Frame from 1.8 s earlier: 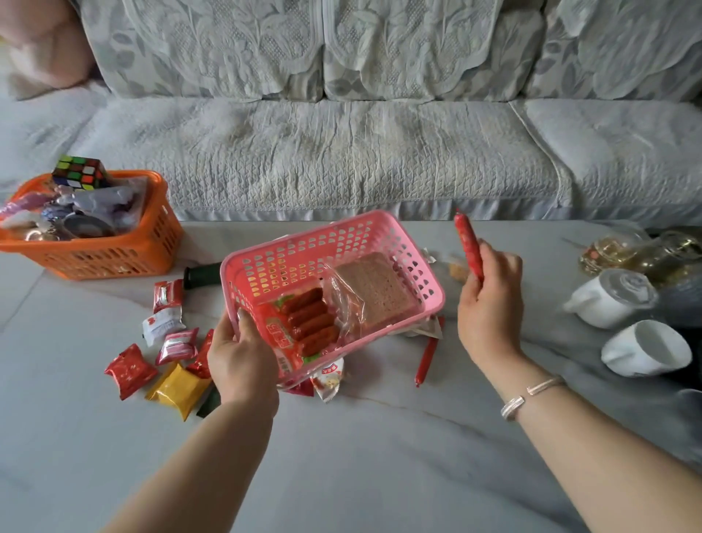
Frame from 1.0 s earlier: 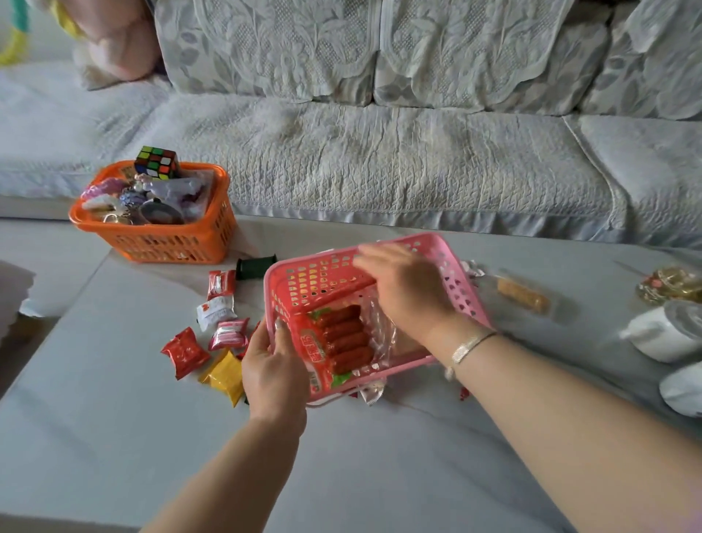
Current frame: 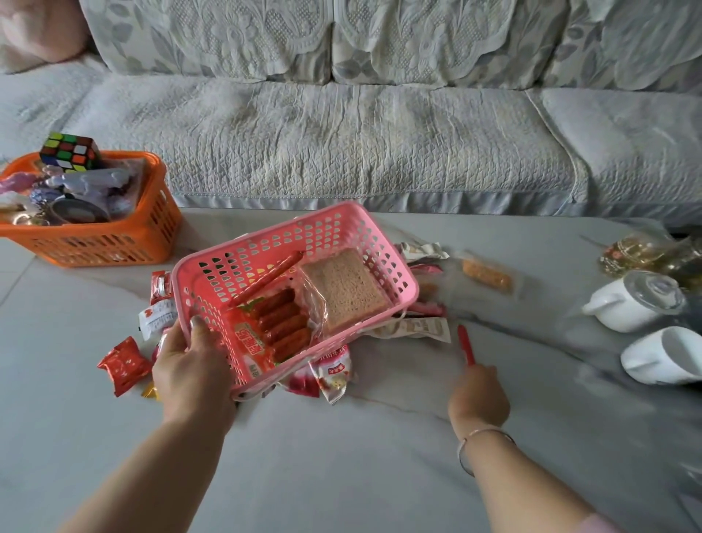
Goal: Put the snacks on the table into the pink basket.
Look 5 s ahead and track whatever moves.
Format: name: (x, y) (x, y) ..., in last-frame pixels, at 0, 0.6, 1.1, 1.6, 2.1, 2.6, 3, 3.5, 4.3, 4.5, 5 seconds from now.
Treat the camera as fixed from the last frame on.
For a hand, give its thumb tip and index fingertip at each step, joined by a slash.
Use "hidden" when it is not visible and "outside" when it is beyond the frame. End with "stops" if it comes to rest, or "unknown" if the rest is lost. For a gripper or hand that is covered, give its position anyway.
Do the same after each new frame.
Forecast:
pink plastic basket: (294, 295) (331, 316) (349, 313) (377, 261) (374, 265) (342, 279) (340, 286) (316, 318) (261, 288) (255, 292) (255, 311)
red sausage stick: (267, 279) (303, 282) (291, 289) (340, 239) (343, 241) (315, 263) (303, 269) (273, 294) (230, 275) (225, 281) (222, 298)
red sausage stick: (467, 349) (276, 316) (272, 300) (367, 233) (370, 238) (341, 263) (325, 274) (282, 302) (245, 276) (239, 282) (235, 305)
pastry in clear wrapper: (488, 275) (488, 275) (488, 275) (488, 275) (480, 266) (507, 289) (393, 239) (274, 382) (260, 326) (257, 329) (253, 355)
white wrapped snack bar: (408, 327) (408, 327) (408, 327) (408, 327) (408, 327) (408, 327) (408, 327) (404, 328) (399, 329) (400, 336) (409, 367)
left hand: (193, 312)/(204, 301) (223, 318)/(230, 308) (238, 315)/(244, 311) (287, 263)/(296, 260) (290, 261)/(298, 258) (266, 284)/(264, 283) (251, 288)/(253, 285) (207, 324)/(218, 316) (165, 307)/(184, 307) (161, 313)/(181, 312) (156, 338)/(173, 333)
right hand: (477, 375)/(474, 378) (365, 273)/(346, 264) (349, 277)/(335, 280) (490, 275)/(494, 244) (481, 298)/(476, 261) (521, 318)/(512, 277) (430, 274)/(398, 223) (301, 360)/(275, 366) (395, 353)/(391, 311) (405, 388)/(391, 342) (434, 376)/(415, 357)

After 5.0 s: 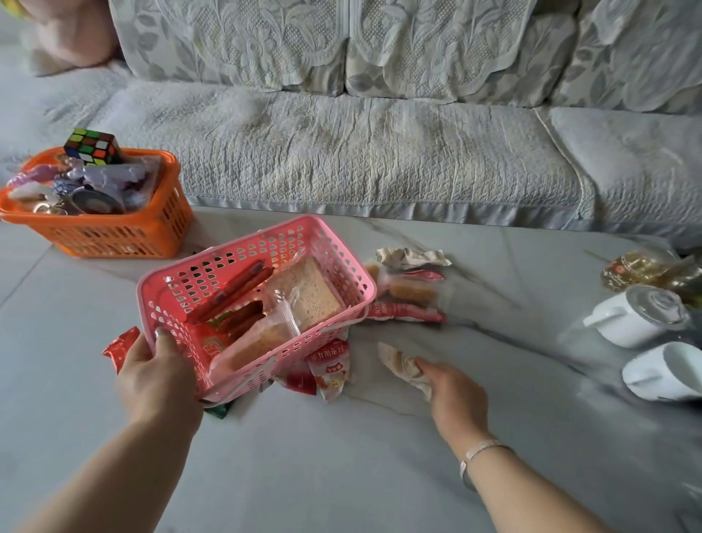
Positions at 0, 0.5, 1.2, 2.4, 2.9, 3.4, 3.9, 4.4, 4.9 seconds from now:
pink plastic basket: (257, 304) (270, 313) (269, 298) (278, 317) (292, 326) (269, 310) (271, 306) (271, 313) (288, 299)
red sausage stick: (238, 293) (251, 298) (246, 282) (251, 300) hidden hidden hidden hidden hidden
pastry in clear wrapper: (252, 346) (263, 359) (258, 342) (262, 363) (241, 394) (250, 356) (258, 347) (254, 357) (266, 345)
white wrapped snack bar: (406, 369) (319, 285) (254, 306) (258, 327) (222, 362) (244, 319) (257, 314) (250, 322) hidden
pastry in clear wrapper: (414, 291) (414, 291) (414, 291) (443, 253) (233, 324) (235, 298) (243, 297) (238, 303) (243, 295)
red-pink wrapped snack bar: (404, 313) (404, 313) (404, 313) (404, 313) (404, 313) (404, 313) (397, 327) (435, 253) (255, 342)
left hand: (160, 324)/(177, 321) (170, 327)/(187, 321) (170, 307)/(188, 306) (172, 326)/(185, 317) (169, 337)/(182, 324) (161, 314)/(176, 308) (171, 316)/(186, 312) (162, 318)/(177, 311) (175, 305)/(186, 300)
right hand: (431, 380)/(413, 361) (385, 293)/(353, 262) (406, 274)/(407, 235) (433, 268)/(455, 240) (248, 334)/(236, 332) (411, 295)/(413, 261) (413, 334)/(399, 316) (446, 274)/(442, 248) (239, 332)/(230, 310)

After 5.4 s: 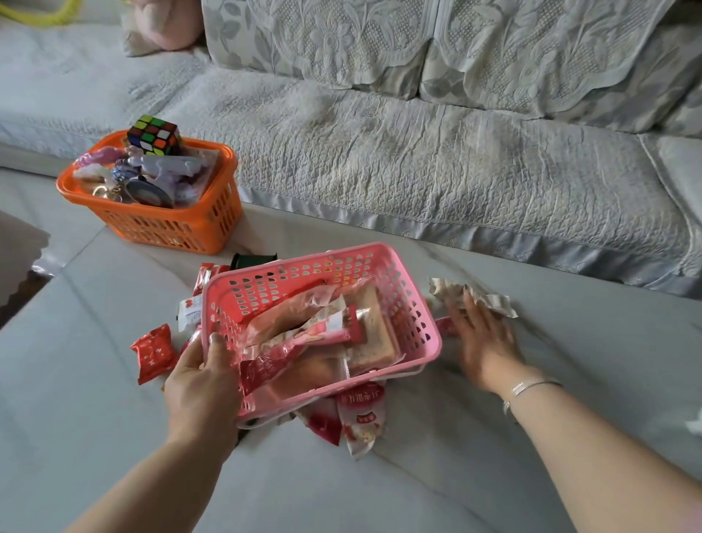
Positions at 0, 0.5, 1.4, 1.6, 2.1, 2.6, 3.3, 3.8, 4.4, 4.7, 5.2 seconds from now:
pink plastic basket: (320, 330) (317, 333) (320, 333) (321, 334) (337, 303) (335, 307) (334, 347) (286, 348) (234, 345) (240, 342) (240, 348)
pastry in clear wrapper: (307, 374) (301, 379) (271, 405) (271, 406) (312, 350) (316, 353) (307, 392) (264, 399) (221, 388) (228, 386) (227, 394)
pastry in clear wrapper: (287, 313) (285, 318) (277, 320) (278, 318) (304, 287) (308, 293) (303, 318) (256, 324) (205, 330) (214, 328) (206, 337)
red-pink wrapped snack bar: (302, 346) (297, 351) (248, 383) (250, 379) (312, 324) (319, 329) (299, 379) (217, 400) (203, 375) (216, 370) (201, 385)
red-pink wrapped snack bar: (448, 325) (445, 341) (276, 362) (273, 356) (314, 301) (322, 305) (302, 351) (209, 374) (204, 352) (216, 347) (196, 362)
white wrapped snack bar: (474, 297) (474, 297) (474, 297) (474, 297) (474, 297) (455, 299) (349, 267) (202, 334) (187, 312) (196, 310) (183, 322)
pastry in clear wrapper: (423, 316) (423, 316) (423, 316) (423, 316) (423, 316) (423, 316) (423, 316) (423, 316) (423, 316) (392, 341) (397, 310)
left hand: (217, 326)/(232, 321) (223, 367)/(204, 301) (221, 370)/(201, 300) (221, 363)/(202, 302) (230, 322)/(218, 271) (235, 309)/(220, 281) (224, 330)/(211, 293) (159, 353)/(146, 304) (112, 352)/(92, 324) (123, 354)/(99, 327) (118, 355)/(97, 329)
right hand: (461, 346)/(453, 290) (467, 357)/(447, 325) (273, 368)/(261, 336) (264, 376)/(258, 331) (460, 296)/(463, 260) (473, 307)/(461, 288) (409, 278)/(377, 238) (262, 315)/(267, 269) (426, 354)/(397, 303) (408, 356)/(394, 325) (438, 314)/(423, 275)

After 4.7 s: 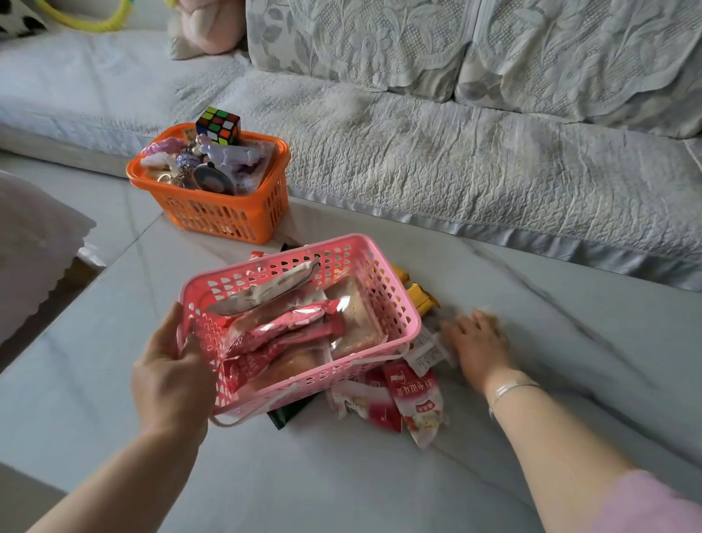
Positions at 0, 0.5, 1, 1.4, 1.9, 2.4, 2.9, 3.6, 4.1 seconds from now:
pink plastic basket: (298, 324) (302, 329) (286, 330) (232, 348) (236, 371) (237, 387) (247, 396) (206, 425) (190, 407)
red-pink wrapped snack bar: (285, 324) (283, 329) (266, 330) (198, 356) (216, 369) (218, 384) (223, 394) (179, 424) (157, 408)
white wrapped snack bar: (264, 289) (255, 299) (210, 305) (151, 322) (171, 350) (179, 365) (175, 370) (125, 402) (114, 385)
pastry in clear wrapper: (450, 330) (470, 299) (4, 510) (124, 438) (195, 443) (210, 460) (185, 503) outside (124, 498)
red and white snack pouch: (417, 402) (417, 402) (417, 402) (417, 402) (417, 402) (409, 414) (416, 342) (237, 368) (233, 358)
left hand: (195, 328)/(173, 302) (193, 327)/(173, 303) (160, 347)/(143, 314) (96, 364)/(78, 331) (99, 388)/(77, 365) (101, 404)/(76, 387) (104, 411)/(76, 377) (60, 446)/(37, 414) (36, 426)/(14, 407)
right hand: (457, 349)/(442, 318) (501, 303)/(485, 264) (163, 444)/(192, 373) (183, 407)/(194, 338) (405, 424)/(405, 360) (441, 440)/(409, 385) (430, 353)/(426, 307) (252, 380)/(259, 338) (364, 415)/(358, 365)

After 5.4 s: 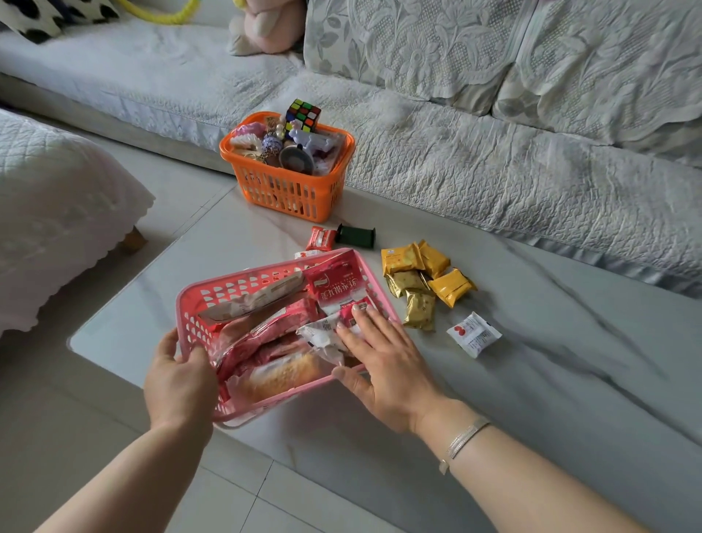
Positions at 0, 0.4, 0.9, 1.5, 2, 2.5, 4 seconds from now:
pink plastic basket: (285, 335) (301, 320) (302, 319) (306, 308) (297, 309) (275, 266) (293, 270)
red-pink wrapped snack bar: (267, 333) (279, 318) (280, 319) (302, 294) (281, 277) (260, 259) (280, 272)
white wrapped snack bar: (252, 299) (266, 286) (265, 288) (281, 277) (250, 284) (234, 244) (252, 258)
pastry in clear wrapper: (280, 373) (292, 358) (294, 359) (274, 363) (255, 366) (273, 302) (310, 304)
red and white snack pouch: (335, 281) (345, 267) (343, 263) (319, 257) (291, 250) (288, 198) (300, 214)
red and white snack pouch: (342, 327) (354, 312) (354, 309) (351, 307) (351, 299) (322, 247) (333, 262)
small white snack packet: (474, 334) (474, 334) (464, 325) (210, 299) (198, 322) (211, 274) (224, 284)
gold foil snack packet: (419, 310) (419, 310) (419, 310) (419, 310) (419, 310) (391, 281) (253, 314)
left hand: (202, 335)/(189, 316) (216, 316)/(211, 308) (220, 318)/(211, 308) (219, 318)/(226, 309) (204, 320)/(209, 305) (189, 280)/(195, 275) (209, 297)/(231, 296)
right hand: (335, 362)/(335, 317) (448, 332)/(462, 300) (469, 349)/(457, 330) (235, 343)/(213, 300) (246, 315)/(230, 287) (389, 291)/(399, 260) (232, 344)/(228, 324)

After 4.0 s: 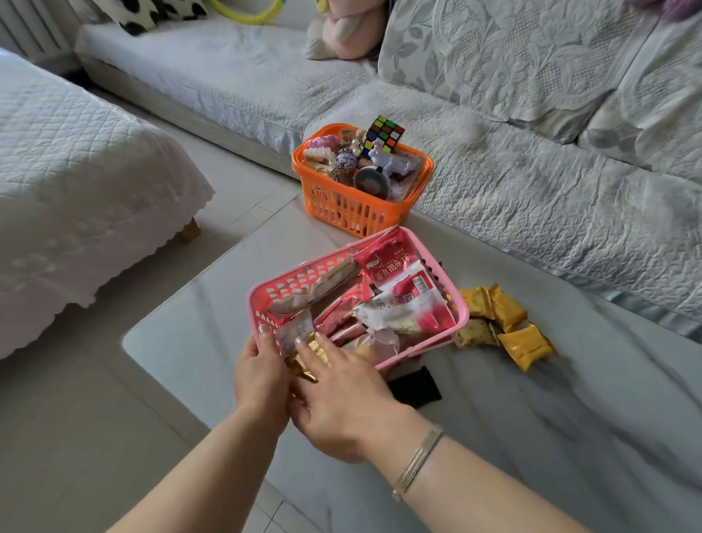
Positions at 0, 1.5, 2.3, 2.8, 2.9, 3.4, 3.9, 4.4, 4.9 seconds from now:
pink plastic basket: (356, 308) (261, 328) (270, 340) (253, 320) (253, 316) (257, 311) (253, 318) (248, 308) (203, 304)
red-pink wrapped snack bar: (342, 308) (255, 316) (266, 321) (243, 311) (245, 305) (247, 303) (245, 306) hidden hidden
white wrapped snack bar: (315, 288) (218, 304) (246, 304) (229, 284) (231, 281) (233, 280) (231, 283) (209, 271) (186, 260)
pastry in clear wrapper: (371, 349) (278, 358) (271, 353) (267, 350) (268, 346) (268, 341) (268, 341) (251, 334) (234, 327)
red and white snack pouch: (387, 262) (302, 262) (306, 281) (290, 259) (289, 254) (286, 249) (283, 250) (270, 241) (232, 234)
red and white snack pouch: (404, 308) (319, 305) (325, 332) (309, 301) (308, 296) (306, 289) (304, 289) (313, 287) (259, 271)
small white snack packet: (294, 332) (192, 355) hidden hidden hidden hidden hidden hidden hidden
gold foil snack packet: (310, 354) (215, 377) (212, 373) (211, 370) (214, 366) (222, 360) (218, 362) (187, 374) (170, 351)
dark green snack packet: (415, 389) (425, 408) (196, 349) (187, 340) (189, 336) (194, 336) (190, 340) (159, 339) (136, 340)
yellow snack packet: (377, 351) (377, 351) (377, 351) (377, 351) (377, 351) (372, 338) (422, 331) (195, 274) (173, 298)
left hand: (265, 325)/(287, 326) (152, 351)/(179, 350) (157, 358)/(183, 361) (143, 333)/(169, 337) (147, 331)/(173, 336) (155, 334)/(178, 338) (151, 340)/(173, 341) (123, 336)/(154, 337) (89, 337)/(116, 329)
right hand: (287, 391)/(282, 360) (429, 426)/(429, 393) (196, 391)/(183, 352) (388, 320)/(395, 282) (382, 352)/(382, 302) (366, 361)/(362, 327) (403, 367)/(412, 324) (196, 334)/(187, 270) (280, 266)/(281, 238)

